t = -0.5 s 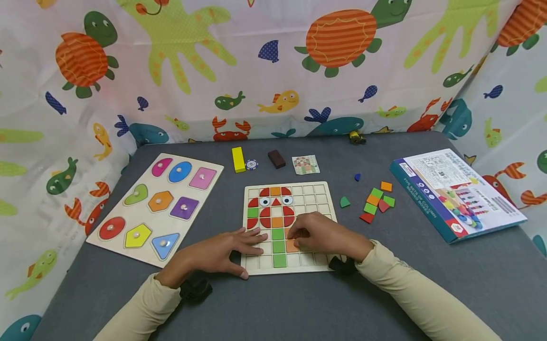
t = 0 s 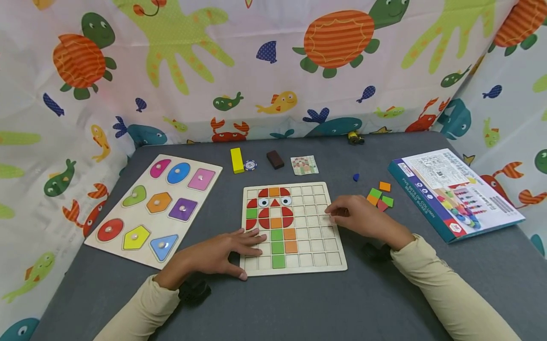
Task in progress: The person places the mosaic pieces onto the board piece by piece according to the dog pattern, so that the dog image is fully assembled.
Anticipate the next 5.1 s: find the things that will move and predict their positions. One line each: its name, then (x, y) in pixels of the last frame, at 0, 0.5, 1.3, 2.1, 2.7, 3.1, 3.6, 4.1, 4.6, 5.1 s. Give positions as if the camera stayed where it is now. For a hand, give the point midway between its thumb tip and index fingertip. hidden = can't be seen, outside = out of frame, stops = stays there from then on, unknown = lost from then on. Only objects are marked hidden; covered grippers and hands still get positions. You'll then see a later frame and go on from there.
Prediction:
red quarter-circle tile: (366, 217) (366, 217) (363, 218) (340, 205) (304, 200) (296, 201) stops
right hand: (329, 216) (359, 203) (363, 218) (339, 205) (303, 197) (296, 196) (307, 194) (347, 198) (365, 206) (363, 208)

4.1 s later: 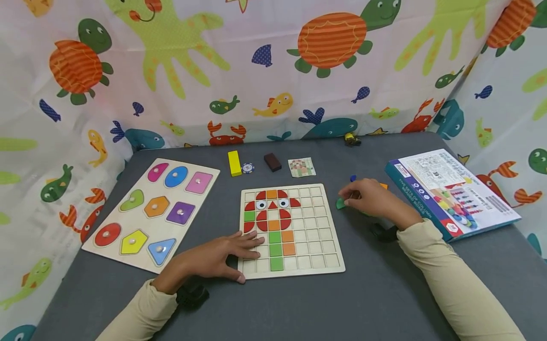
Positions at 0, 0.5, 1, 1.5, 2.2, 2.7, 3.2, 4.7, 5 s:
light green square tile: (364, 209) (363, 209) (363, 210) (356, 211) (313, 210) (294, 213) stops
right hand: (344, 199) (362, 207) (360, 209) (354, 208) (314, 206) (294, 209) (296, 208) (367, 204) (380, 208)

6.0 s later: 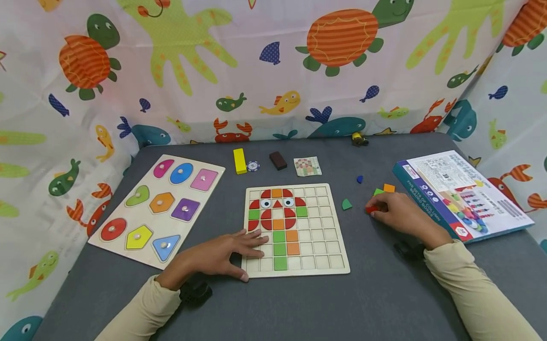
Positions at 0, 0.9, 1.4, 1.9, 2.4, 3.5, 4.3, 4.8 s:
red quarter-circle tile: (369, 210) (314, 216) (301, 220) stops
orange square tile: (377, 202) (377, 202) (377, 202) (377, 202) (377, 202) (374, 202) (364, 206) (324, 221)
right hand: (369, 210) (314, 218) (302, 220) (303, 221) (313, 210) (375, 201) (361, 203) (324, 217)

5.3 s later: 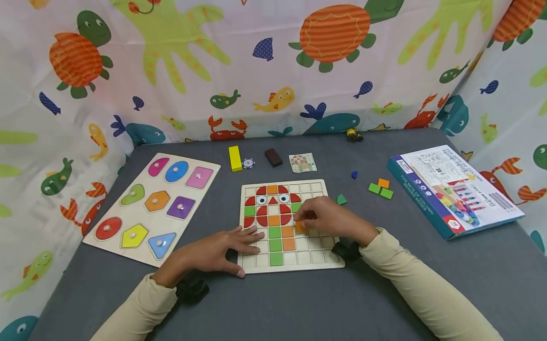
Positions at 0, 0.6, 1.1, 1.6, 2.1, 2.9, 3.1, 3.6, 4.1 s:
orange square tile: (384, 183) (384, 183) (383, 183) (382, 182) (378, 188) (334, 209) (323, 218) (307, 235) (301, 243)
right hand: (300, 223) (307, 215) (353, 188) (369, 182) (373, 186) (335, 204) (322, 211) (305, 231) (299, 239)

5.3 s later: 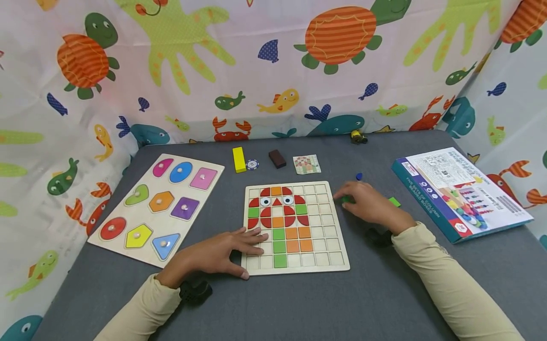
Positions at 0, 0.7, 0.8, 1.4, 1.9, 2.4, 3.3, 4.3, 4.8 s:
dark green quarter-circle tile: (346, 200) (345, 206) (339, 209) (315, 232) stops
light green square tile: (371, 192) (371, 192) (371, 192) (371, 192) (371, 192) (367, 194) (361, 195) (344, 213) (325, 232)
right hand: (339, 201) (344, 206) (339, 208) (314, 228) (319, 221) (340, 202) (360, 193) (345, 210) (325, 228)

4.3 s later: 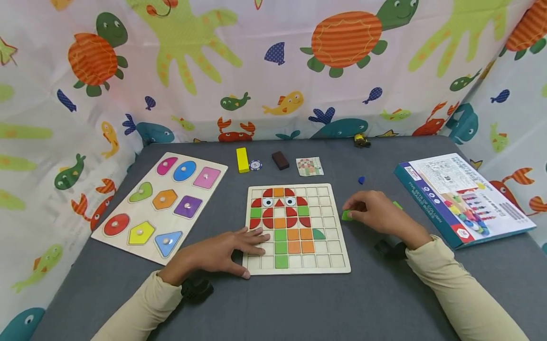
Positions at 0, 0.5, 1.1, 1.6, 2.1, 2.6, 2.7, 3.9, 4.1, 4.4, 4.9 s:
light green square tile: (347, 215) (327, 233) (320, 246) stops
light green square tile: (397, 205) (397, 205) (397, 205) (397, 205) (395, 205) (394, 206) (395, 205) (338, 224) (328, 236) (321, 256) (323, 260)
right hand: (347, 212) (327, 230) (319, 240) (344, 222) (381, 199) (388, 203) (389, 203) (338, 221) (328, 232) (320, 253) (320, 257)

